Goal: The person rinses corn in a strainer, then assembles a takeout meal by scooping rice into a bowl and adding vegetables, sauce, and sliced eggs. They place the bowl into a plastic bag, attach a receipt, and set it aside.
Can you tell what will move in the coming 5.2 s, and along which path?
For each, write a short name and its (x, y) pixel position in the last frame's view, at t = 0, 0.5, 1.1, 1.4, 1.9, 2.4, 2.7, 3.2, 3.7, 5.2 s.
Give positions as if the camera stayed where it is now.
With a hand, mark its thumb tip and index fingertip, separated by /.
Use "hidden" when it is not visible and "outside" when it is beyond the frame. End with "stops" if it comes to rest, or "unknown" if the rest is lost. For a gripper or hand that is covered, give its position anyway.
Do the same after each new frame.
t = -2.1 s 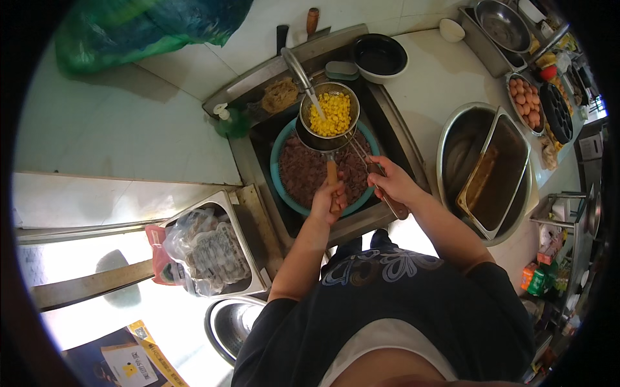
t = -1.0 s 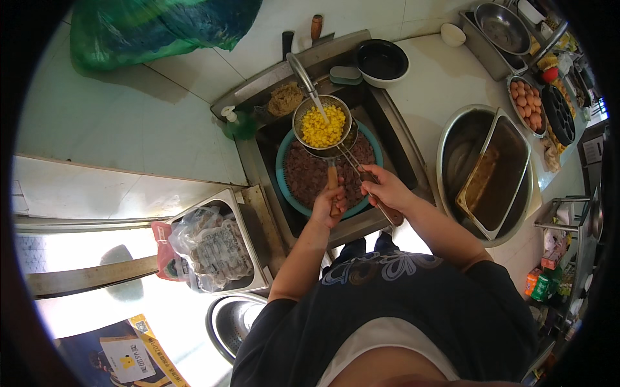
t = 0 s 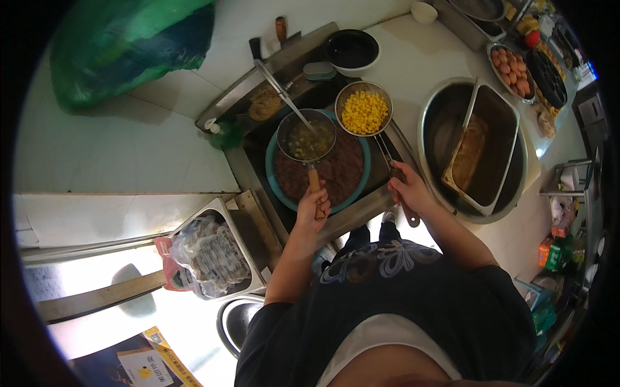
metal strainer with brown handle: (363, 109) (382, 153) (388, 161) (385, 158) (386, 157) (381, 149) stops
steel saucepan with wooden handle: (306, 135) (333, 149) (351, 148) (350, 139) (356, 131) (313, 127) (301, 123) (305, 122) (307, 123) (349, 133)
yellow corn kernels: (364, 112) (382, 156) (388, 164) (385, 161) (385, 159) (382, 152) stops
left hand: (323, 189)/(323, 181) (334, 216)/(332, 205) (346, 216)/(340, 204) (344, 209)/(337, 197) (339, 204)/(328, 186) (319, 179)/(320, 174) (311, 172)/(313, 167) (313, 174)/(315, 167) (314, 175)/(317, 169) (344, 206)/(337, 191)
right hand: (392, 181)/(391, 164) (407, 220)/(406, 202) (406, 226)/(403, 210) (402, 222)/(399, 205) (402, 220)/(400, 205) (403, 218)/(402, 200) (402, 215)/(400, 199) (399, 212)/(397, 196) stops

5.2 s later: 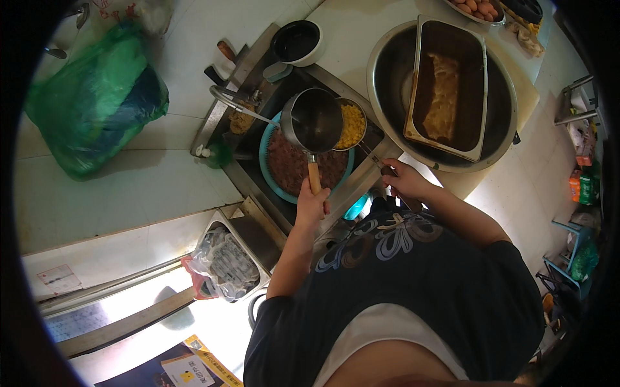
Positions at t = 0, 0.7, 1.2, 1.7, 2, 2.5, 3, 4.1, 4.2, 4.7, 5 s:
metal strainer with brown handle: (350, 125) (347, 125) (345, 121) (342, 126) (340, 128) (354, 129) (348, 121) (341, 127) (340, 128) (266, 178) (264, 179)
steel saucepan with wooden handle: (312, 120) (297, 115) (300, 105) (324, 33) (354, 9) outside stops
black plastic bowl: (295, 42) (295, 42) (295, 42) (295, 42) (295, 42) (295, 42) (296, 45) (219, 127) (233, 173) (285, 191) (276, 190)
yellow corn kernels: (351, 126) (349, 127) (347, 123) (343, 127) (340, 130) (354, 130) (349, 123) (343, 129) (342, 129) (269, 178) (267, 180)
left hand: (329, 188)/(321, 176) (313, 183)/(302, 173) (303, 179)/(287, 165) (323, 88)/(323, 84) (358, 33)/(357, 35) (382, 15)/(385, 20) (278, 57)/(267, 56) (231, 151)/(203, 153) (247, 197)/(215, 197) (268, 200)/(277, 180) (262, 207)/(270, 185)
right hand: (386, 180)/(382, 163) (389, 180)/(386, 163) (388, 179)/(385, 162) (382, 184)/(380, 167) (379, 184)/(376, 168) (381, 185)/(379, 170) (388, 184)/(387, 169) (393, 181)/(388, 165) (390, 178)/(386, 163) (336, 202)/(327, 188) (319, 139)/(318, 143)

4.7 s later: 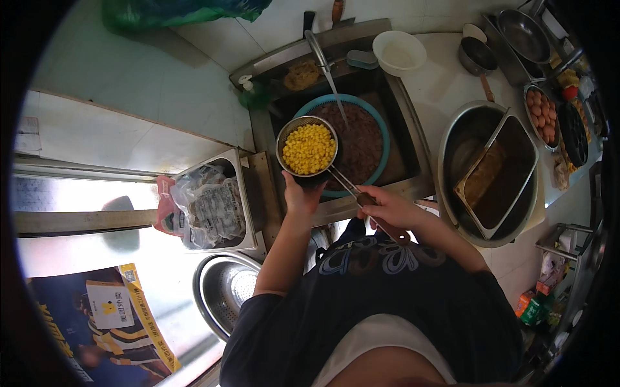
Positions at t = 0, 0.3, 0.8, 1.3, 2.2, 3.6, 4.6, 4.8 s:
metal strainer with brown handle: (307, 147) (293, 146) (282, 144) (282, 148) (340, 120) (414, 111) (359, 96) (357, 96)
black plastic bowl: (308, 168) (299, 162) (287, 158) (288, 162) (304, 160) (342, 130) (352, 123) (347, 125)
yellow corn kernels: (309, 149) (295, 147) (284, 146) (284, 149) (341, 122) (413, 115) (356, 123) (356, 120)
left hand: (286, 168)/(304, 153) (276, 170)/(293, 154) (268, 168)/(284, 155) (267, 171)/(284, 159) (284, 170)/(294, 162) (337, 135)/(306, 123) (337, 129)/(334, 125) (334, 128)/(330, 126)
right hand: (363, 208)/(356, 190) (371, 142)/(364, 145) (342, 64)/(342, 77) (350, 97)/(346, 104) (394, 191)/(383, 181) (434, 201)/(425, 186) (429, 190)/(427, 164) (429, 188)/(427, 161)

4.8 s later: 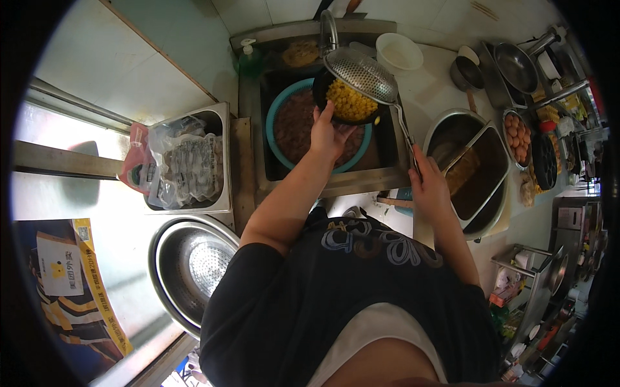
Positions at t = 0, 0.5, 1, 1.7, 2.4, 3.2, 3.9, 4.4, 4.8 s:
metal strainer with brown handle: (361, 75) (345, 85) (334, 66) (360, 72) (435, 90) (427, 46) (571, 135) (481, 327) (543, 324)
black plastic bowl: (348, 99) (346, 110) (341, 117) (320, 179) (297, 215) (284, 213) (298, 221) (447, 282) (513, 287)
yellow corn kernels: (351, 101) (347, 109) (344, 118) (321, 182) (303, 213) (290, 210) (306, 223) (449, 283) (512, 290)
left hand: (330, 102)/(322, 103) (332, 103)/(319, 101) (328, 125)/(318, 114) (312, 208)/(298, 193) (288, 249)/(286, 218) (276, 244)/(278, 221) (279, 257)/(287, 224) (424, 314)/(434, 282) (509, 299)/(509, 283)
right hand: (414, 172)/(416, 146) (404, 169)/(406, 142) (410, 167)/(393, 151) (388, 172)/(386, 151) (380, 142)/(404, 129) (402, 84)/(400, 78) (477, 253)/(495, 218) (460, 323)/(457, 324) (505, 337)/(505, 333)

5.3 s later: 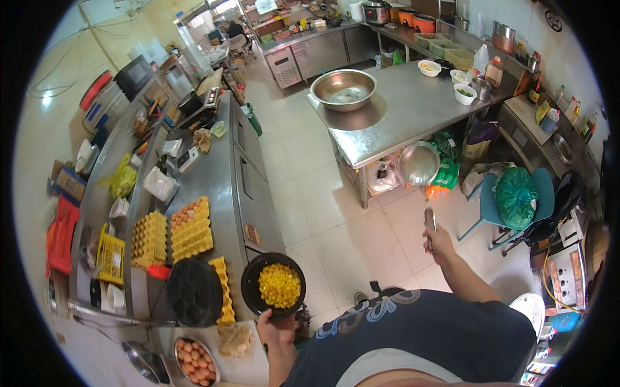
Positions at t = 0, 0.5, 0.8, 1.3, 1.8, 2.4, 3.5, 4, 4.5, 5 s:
metal strainer with brown handle: (419, 164) (346, 84) (336, 94) (343, 103) (364, 96) stops
black plastic bowl: (274, 285) (246, 170) (232, 140) (229, 104) (235, 80) (279, 46) (441, 77) (431, 58) hidden hidden
yellow corn kernels: (279, 285) (249, 171) (235, 140) (230, 105) (236, 81) (278, 47) (440, 77) (431, 59) hidden hidden
left hand: (269, 310)/(271, 293) (241, 209)/(245, 205) (235, 178)/(236, 175) (231, 132)/(235, 132) (234, 104)/(239, 105) (256, 65)/(256, 68) (303, 72)/(304, 75) (300, 73)/(302, 77) (283, 77)/(285, 79) (248, 102)/(249, 104)
right hand: (427, 227)/(426, 229) (363, 124)/(366, 123) (357, 107)/(358, 112) (368, 113)/(372, 111) (263, 95)/(263, 99) (289, 63)/(289, 67) (440, 85)/(447, 99) (405, 66)/(408, 68) (313, 56)/(313, 57) (231, 82)/(230, 84)

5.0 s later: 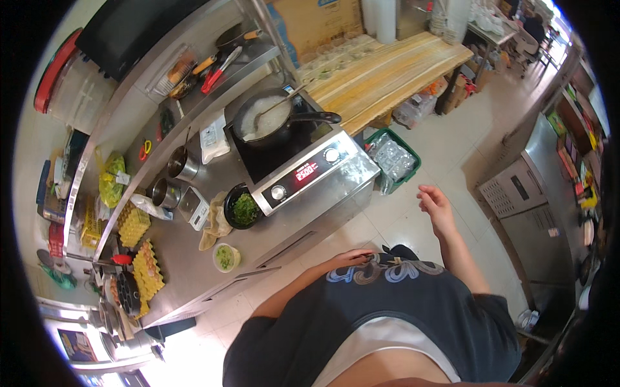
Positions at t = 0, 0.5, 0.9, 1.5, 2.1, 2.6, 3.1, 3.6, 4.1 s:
slotted metal ladle: (271, 108) (271, 108) (274, 103) (276, 98) (267, 106) (280, 92) (283, 89) (304, 58) (331, 57)
left hand: (366, 262)/(374, 254) (336, 222)/(335, 222) (343, 246)/(344, 249) (358, 269)/(359, 272) (351, 261)/(352, 264) (352, 263)/(354, 265) (350, 263)/(353, 265) (346, 268)/(349, 270) (351, 268)/(353, 271)
right hand: (424, 194)/(420, 189) (359, 117)/(352, 107) (296, 107)/(285, 103) (298, 86)/(290, 89) (306, 101)/(295, 103) (303, 90)/(296, 91) (307, 69)/(302, 73) (334, 44)/(328, 48) (345, 70)/(339, 68)

